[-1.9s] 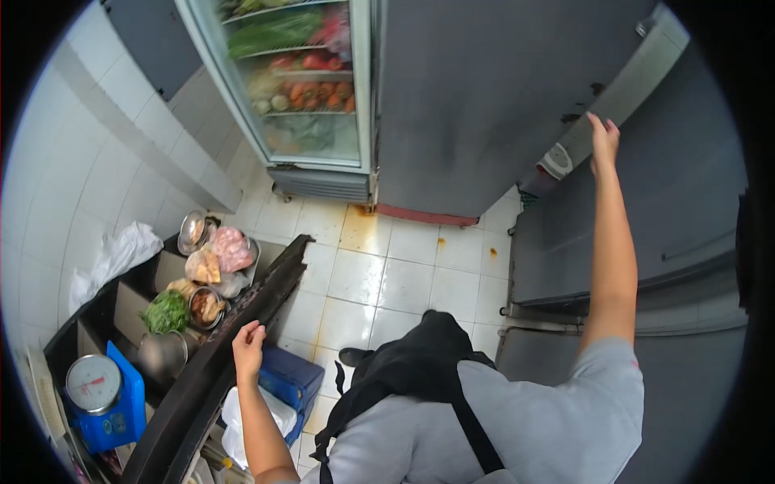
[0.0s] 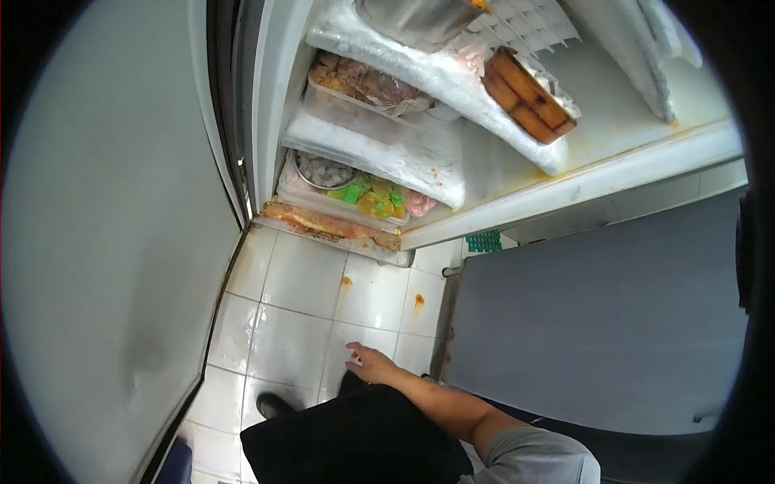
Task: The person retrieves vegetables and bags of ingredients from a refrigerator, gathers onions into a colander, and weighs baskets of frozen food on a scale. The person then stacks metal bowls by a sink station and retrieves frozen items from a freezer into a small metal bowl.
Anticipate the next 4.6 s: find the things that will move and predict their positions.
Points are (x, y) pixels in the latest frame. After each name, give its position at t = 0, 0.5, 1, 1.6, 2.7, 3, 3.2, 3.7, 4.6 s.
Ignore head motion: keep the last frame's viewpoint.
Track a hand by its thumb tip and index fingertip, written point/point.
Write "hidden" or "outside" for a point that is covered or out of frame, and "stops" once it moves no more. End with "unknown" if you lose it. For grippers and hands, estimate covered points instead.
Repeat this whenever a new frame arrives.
grey freezer door: (115, 242) (115, 242) (95, 250) (36, 296) hidden hidden hidden hidden hidden
white basket of frozen shrimp: hidden (475, 95) (470, 94) (425, 239) hidden hidden hidden hidden hidden

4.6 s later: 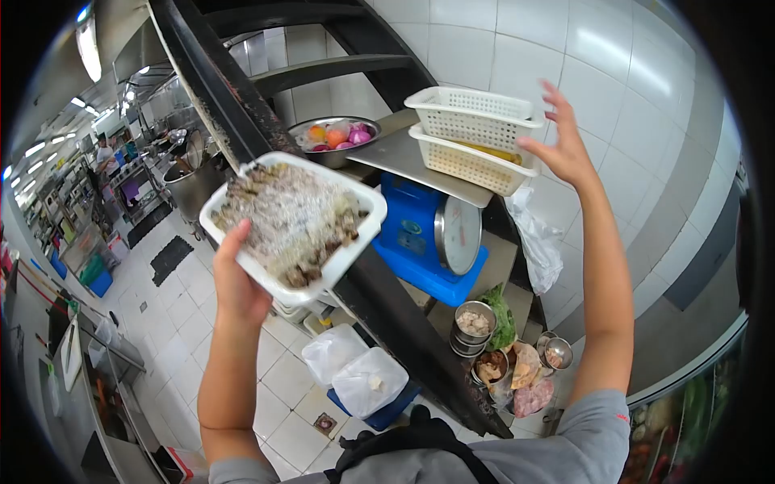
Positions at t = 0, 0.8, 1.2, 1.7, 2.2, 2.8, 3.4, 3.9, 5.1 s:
white basket of frozen shrimp: (293, 225) (490, 120) (496, 117) (483, 128) (480, 128) (473, 126) (328, 29) (278, 31) hidden
white perforated plastic basket: (472, 117) (539, 81) (520, 74) (473, 80) (476, 82) (467, 78) outside (275, 10) hidden
cream basket of yellow food: (472, 161) (472, 161) (472, 161) (472, 161) (472, 161) (480, 166) (337, 66) (285, 59) hidden
left hand: (246, 218)/(262, 200) (455, 82)/(430, 86) (495, 167)/(495, 110) (448, 116)/(397, 75) (430, 105)/(371, 85) (460, 102)/(419, 94) (291, 6)/(280, 26) (246, 21)/(243, 29) (329, 343)/(342, 332)
right hand: (521, 131)/(544, 93) (572, 93)/(572, 98) (556, 82)/(560, 90) (520, 94)/(531, 87) (573, 83)/(577, 60) (520, 146)/(512, 153) (381, 46)/(377, 48) (319, 35)/(317, 39) (414, 392)/(424, 375)

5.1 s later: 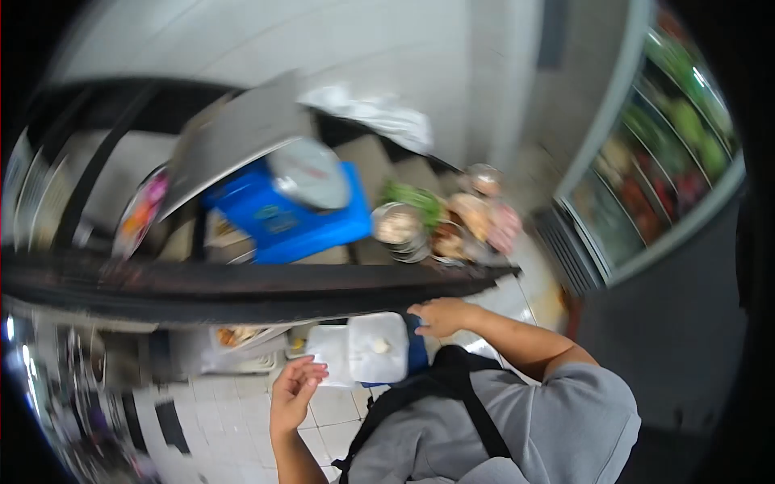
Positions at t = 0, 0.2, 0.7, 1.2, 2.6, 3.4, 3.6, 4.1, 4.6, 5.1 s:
grey freezer door: (660, 321) (660, 321) (713, 347) hidden hidden hidden hidden (725, 352) (703, 351) (687, 328)
left hand: (319, 379)/(316, 358) (452, 333)/(453, 308) (609, 334)/(612, 319) (673, 423)/(712, 366) (695, 364)/(700, 346) (697, 368)/(701, 353) (693, 362)/(697, 349) (693, 365)/(696, 351) (691, 366)/(695, 352) (690, 361)/(687, 343)
right hand: (420, 331)/(411, 309) (523, 313)/(518, 304) (633, 425)/(629, 416) (586, 418)/(592, 409) outside (552, 483)/(546, 483) outside outside outside (551, 482)/(546, 482)

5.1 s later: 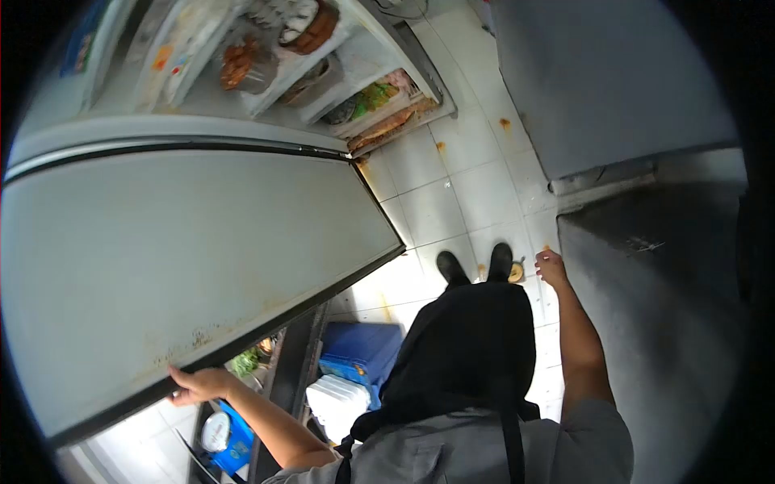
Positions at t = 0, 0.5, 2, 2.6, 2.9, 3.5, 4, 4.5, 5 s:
grey freezer door: (182, 260) (246, 265) (176, 350) (220, 340) (244, 270) (237, 302) hidden hidden hidden
left hand: (167, 364)/(164, 379) (188, 358)/(169, 379) (188, 350)/(167, 377) (400, 392)/(394, 387) outside (471, 471)/(475, 468) outside outside outside
right hand: (537, 252)/(537, 255) (513, 318)/(515, 319) (513, 305)/(515, 299) (206, 359)/(178, 343) (223, 276)/(217, 241) (299, 321)/(305, 290) (385, 441)/(385, 433) (397, 478)/(394, 474) outside

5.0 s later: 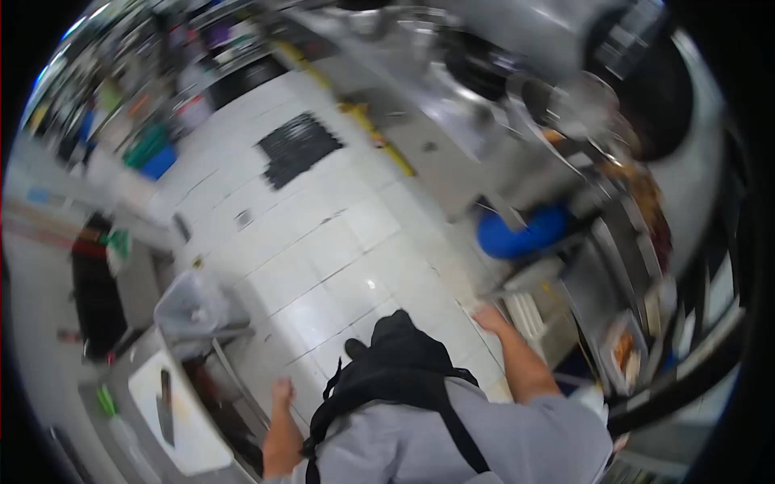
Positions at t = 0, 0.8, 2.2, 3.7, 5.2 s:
left hand: (288, 374)/(291, 382) (201, 299)/(206, 308) (98, 172)/(100, 177) (65, 181)/(65, 182) (51, 187)/(51, 188)
right hand: (471, 312)/(476, 311) (284, 108)/(286, 111) (128, 119)/(130, 120) (76, 129)/(77, 128) (49, 169)/(49, 172)

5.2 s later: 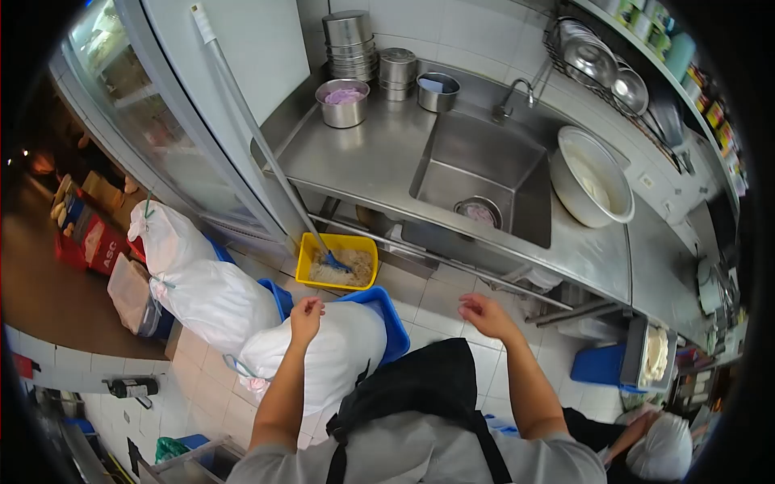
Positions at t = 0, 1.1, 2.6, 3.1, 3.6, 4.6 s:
short stack of upturned steel bowls: (397, 73) (393, 83) (395, 138) (398, 122) (398, 76) (398, 76)
steel bowl with pink and purple cloths: (343, 102) (343, 102) (343, 102) (343, 102) (346, 100) (329, 111)
left hand: (319, 299)/(319, 297) (367, 194)/(365, 196) (416, 158)/(389, 138) (412, 141)/(385, 121) (352, 108)/(347, 106) (360, 157)/(353, 146)
right hand: (462, 309)/(462, 297) (399, 60)/(408, 64) (418, 150)/(412, 119) (421, 134)/(418, 109) (387, 107)/(387, 94) (347, 32)/(349, 19)

